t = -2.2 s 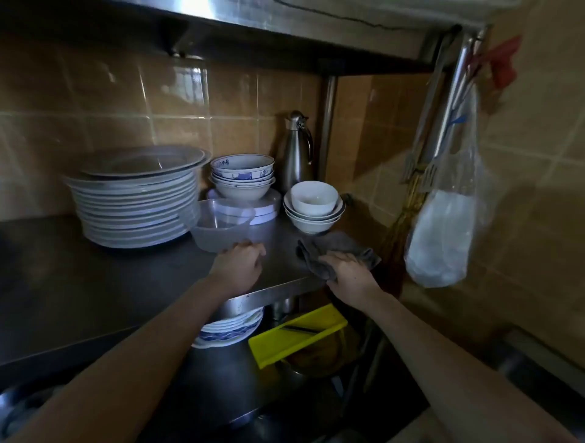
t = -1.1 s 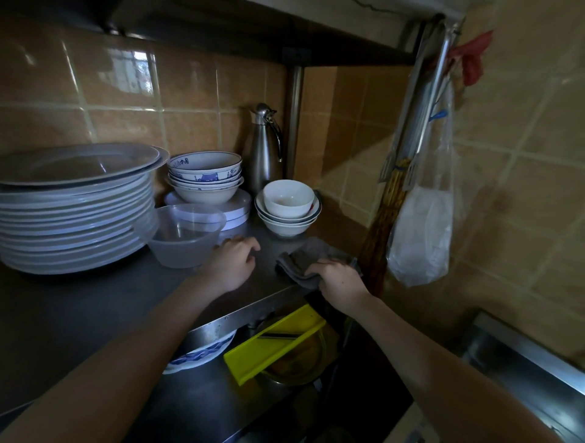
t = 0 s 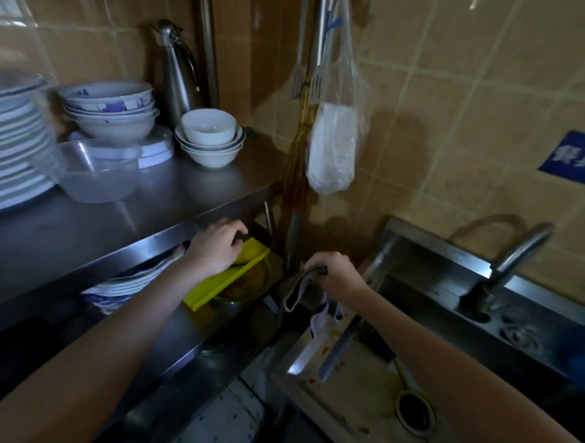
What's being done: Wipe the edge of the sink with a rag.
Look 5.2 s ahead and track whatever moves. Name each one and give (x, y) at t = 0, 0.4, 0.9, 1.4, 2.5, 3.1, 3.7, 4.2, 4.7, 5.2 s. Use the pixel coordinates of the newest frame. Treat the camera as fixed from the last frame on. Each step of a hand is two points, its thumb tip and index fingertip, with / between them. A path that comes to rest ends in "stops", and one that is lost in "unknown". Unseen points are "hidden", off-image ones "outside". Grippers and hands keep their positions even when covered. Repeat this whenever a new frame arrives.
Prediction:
gray cloth rag: (313, 300) (308, 340) (309, 358) (303, 356) (300, 350) (326, 325) (325, 329) (342, 307) (346, 303) (350, 297)
left hand: (239, 240)/(245, 233) (254, 260)/(259, 252) (253, 285)/(257, 277) (261, 312)/(264, 304) (280, 367)/(275, 350) (296, 376)/(294, 345) (297, 362)/(296, 333) (306, 354)/(304, 327) (315, 333)/(318, 312) (317, 327)/(318, 308)
right hand: (318, 275)/(303, 273) (312, 313)/(307, 307) (329, 338)/(324, 334) (304, 382)/(301, 367) (312, 359)/(301, 337) (335, 331)/(327, 312) (330, 343)/(329, 321) (348, 312)/(346, 296) (349, 311)/(348, 299) (353, 303)/(351, 292)

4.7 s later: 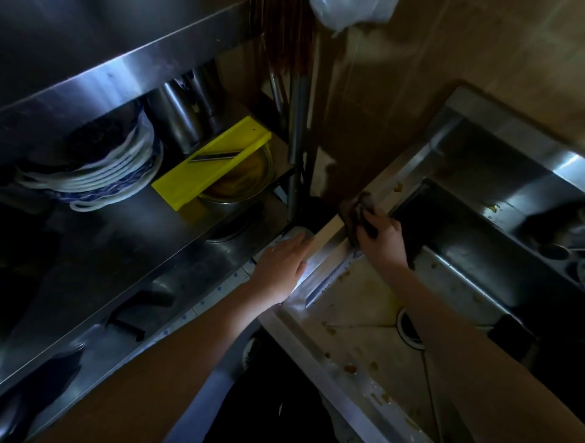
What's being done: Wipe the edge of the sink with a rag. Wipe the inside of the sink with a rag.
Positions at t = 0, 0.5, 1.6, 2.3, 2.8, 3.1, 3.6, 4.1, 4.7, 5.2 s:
gray cloth rag: (357, 218) (364, 209) (374, 201) (405, 173) (412, 164) (427, 162) (465, 189) (498, 214) (465, 191) (494, 217)
left hand: (307, 257)/(315, 231) (312, 250)/(316, 224) (335, 231)/(340, 214) (354, 208)/(355, 201) (368, 198)/(378, 184) (381, 189)/(392, 170) (394, 190)/(404, 172) (416, 202)/(424, 183) (408, 204)/(419, 187) (395, 205)/(412, 188)
right hand: (359, 229)/(361, 212) (368, 218)/(368, 202) (380, 212)/(381, 197) (413, 178)/(408, 169) (419, 177)/(415, 162) (427, 169)/(433, 162) (463, 200)/(471, 188) (506, 226)/(513, 213) (468, 204)/(476, 187) (491, 235)/(511, 216)

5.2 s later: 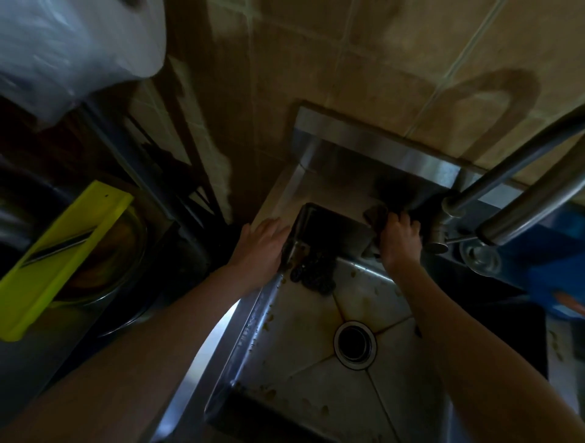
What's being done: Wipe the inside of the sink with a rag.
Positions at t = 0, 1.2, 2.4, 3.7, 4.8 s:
gray cloth rag: (379, 224) (245, 308) (204, 391) outside outside
left hand: (279, 250)/(291, 224) (199, 327)/(207, 297) outside/(155, 401) outside/(173, 436) outside
right hand: (383, 243)/(393, 218) (262, 313)/(246, 296) (218, 395)/(197, 382) outside outside

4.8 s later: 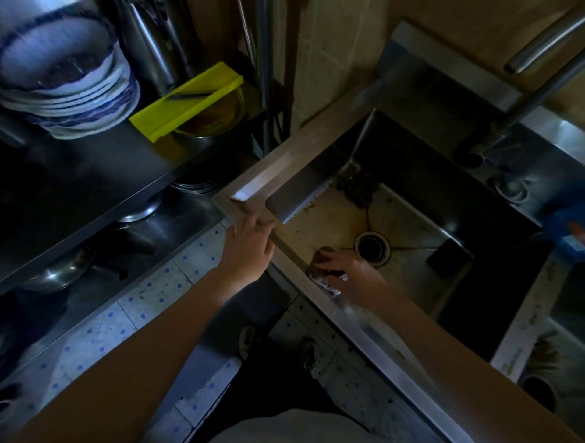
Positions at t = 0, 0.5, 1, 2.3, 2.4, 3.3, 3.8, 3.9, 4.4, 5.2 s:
gray cloth rag: (324, 271) (338, 287) (287, 244) (393, 340) (387, 335) (430, 370) (441, 379) (437, 376) (449, 380) (498, 341)
left hand: (272, 239)/(273, 218) (280, 252)/(280, 231) (259, 249)/(259, 224) (335, 283)/(337, 254) (335, 283)/(337, 255) (373, 311)/(378, 284) (372, 332)/(380, 309) (377, 334)/(386, 311) (411, 337)/(419, 315) (435, 349)/(437, 324)
right hand: (327, 276)/(314, 265) (340, 287)/(326, 276) (288, 237)/(279, 231) (396, 348)/(383, 327) (393, 340)/(379, 323) (436, 383)/(419, 361) (430, 380)/(428, 365) (426, 373)/(428, 355) (455, 401)/(446, 372) (520, 374)/(505, 358)

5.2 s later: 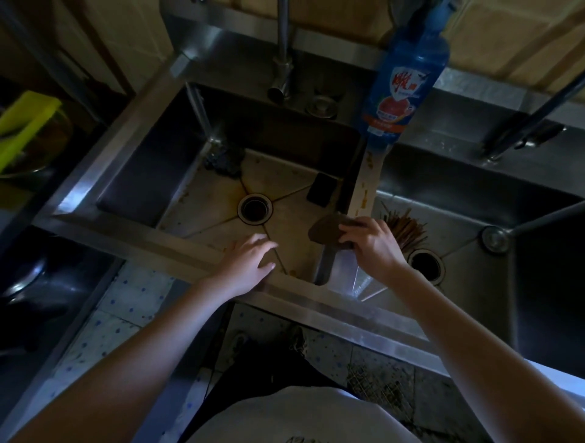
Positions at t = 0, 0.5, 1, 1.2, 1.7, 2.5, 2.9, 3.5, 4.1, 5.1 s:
gray cloth rag: (334, 232) (341, 239) (341, 238) (347, 222) (360, 191) (360, 197) (362, 197) (366, 194) (373, 159) (370, 158)
left hand: (276, 261)/(279, 241) (277, 255)/(281, 235) (281, 247)/(286, 227) (283, 241)/(286, 222) (292, 225)/(295, 206) (303, 251)/(307, 228) (326, 281)/(325, 249) (340, 276)/(343, 240) (347, 245)/(346, 211) (331, 248)/(330, 211)
right hand: (357, 250)/(342, 242) (361, 268)/(346, 259) (347, 263)/(333, 237) (358, 245)/(344, 220) (364, 209)/(360, 190) (352, 218)/(350, 198) (352, 216)/(352, 195) (361, 213)/(360, 192) (371, 174)/(369, 156) (368, 179)/(364, 151)

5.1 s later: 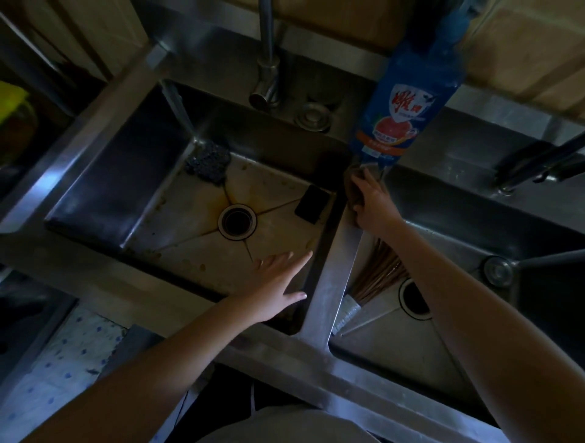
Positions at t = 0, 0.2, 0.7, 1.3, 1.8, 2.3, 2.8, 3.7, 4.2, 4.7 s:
gray cloth rag: (362, 184) (361, 181) (346, 235) (314, 291) (285, 328) (221, 319) (118, 284) (80, 249) (68, 235) (86, 212)
left hand: (307, 292)/(309, 247) (289, 293)/(289, 255) (249, 329)/(251, 296) (209, 312)/(209, 284) (156, 310)/(163, 285) (118, 301)/(131, 278) (50, 280)/(61, 257) (26, 232)/(29, 213) (21, 213)/(33, 195) (53, 169)/(62, 143)
right hand: (358, 208)/(355, 174) (359, 203)/(356, 173) (347, 262)/(336, 230) (320, 325)/(300, 297) (287, 347)/(270, 317) (219, 327)/(209, 302) (107, 286)/(118, 261) (72, 255)/(76, 240) (60, 241)/(61, 230) (75, 205)/(94, 200)

